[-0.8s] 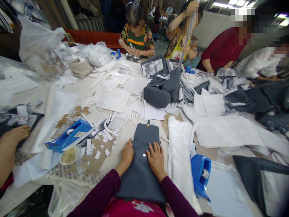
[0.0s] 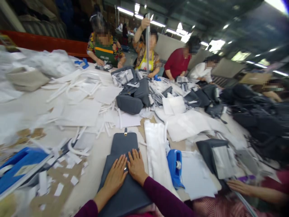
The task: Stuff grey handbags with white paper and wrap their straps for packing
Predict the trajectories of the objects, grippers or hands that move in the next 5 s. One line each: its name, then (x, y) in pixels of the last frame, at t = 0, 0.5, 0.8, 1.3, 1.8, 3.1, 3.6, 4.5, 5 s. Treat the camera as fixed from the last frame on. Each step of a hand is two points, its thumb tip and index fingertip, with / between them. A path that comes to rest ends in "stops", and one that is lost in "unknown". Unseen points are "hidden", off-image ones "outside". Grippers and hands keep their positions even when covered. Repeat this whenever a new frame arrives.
grey handbag: (123, 178) (132, 163) (132, 164) (139, 165) (138, 167) (134, 171) (127, 178) (119, 180) (119, 180)
thin white tissue sheet: (196, 174) (196, 174) (196, 174) (196, 170) (194, 169) (201, 172) (158, 174) (123, 166) (123, 167)
left hand: (126, 170)/(129, 160) (128, 170)/(131, 159) (128, 170)/(131, 161) (132, 171)/(135, 158) (132, 171)/(133, 156) (131, 170)/(131, 157) (127, 171)/(129, 159) (113, 161)/(111, 152) (110, 160)/(108, 150)
right hand: (127, 162)/(127, 152) (142, 165)/(140, 162) (195, 167)/(192, 164) (195, 174)/(192, 172) (196, 172)/(193, 171) (215, 161)/(215, 162) (153, 161)/(151, 163) (126, 162)/(122, 155) (120, 168)/(120, 157)

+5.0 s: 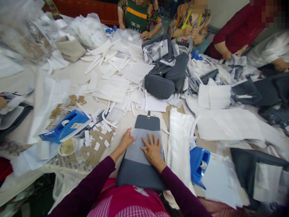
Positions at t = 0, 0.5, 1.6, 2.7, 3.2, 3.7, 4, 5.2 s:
narrow white strip: hidden hidden hidden hidden (101, 120) (122, 113) (141, 130) hidden
left hand: (134, 138)/(132, 128) (142, 139)/(144, 135) (143, 139)/(139, 134) (148, 138)/(145, 135) (147, 138)/(146, 135) (146, 138)/(144, 135) (146, 137)/(144, 134) (146, 140)/(145, 136)
right hand: (142, 148)/(142, 138) (144, 146)/(145, 137) (147, 142)/(152, 137) (153, 139)/(152, 137) (110, 124)/(109, 123) (128, 118)/(127, 119) (149, 131)/(147, 131) (150, 121)/(150, 117)

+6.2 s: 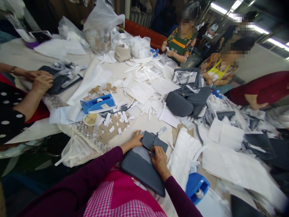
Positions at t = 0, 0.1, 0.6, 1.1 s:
grey handbag: (145, 164) (144, 164) (133, 169) (131, 172)

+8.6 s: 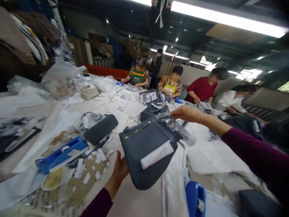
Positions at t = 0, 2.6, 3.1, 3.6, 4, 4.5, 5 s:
grey handbag: (148, 151) (135, 189) stops
white foam sheet: hidden hidden (129, 108) (141, 125) (171, 167) (179, 182) (156, 160)
rolled white foam sleeve: hidden (111, 173) (113, 177) (116, 182) (126, 188) (128, 199) outside
left hand: (122, 151)/(133, 151) (117, 174)/(115, 164) unknown

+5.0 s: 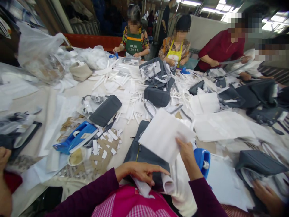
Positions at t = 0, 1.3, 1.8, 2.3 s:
white foam sheet: (165, 135) (147, 156) stops
rolled white foam sleeve: (142, 186) (127, 153) (127, 153) hidden
left hand: (155, 189)/(168, 174) (152, 155)/(154, 148) (152, 154)/(153, 147) (147, 141)/(150, 138)

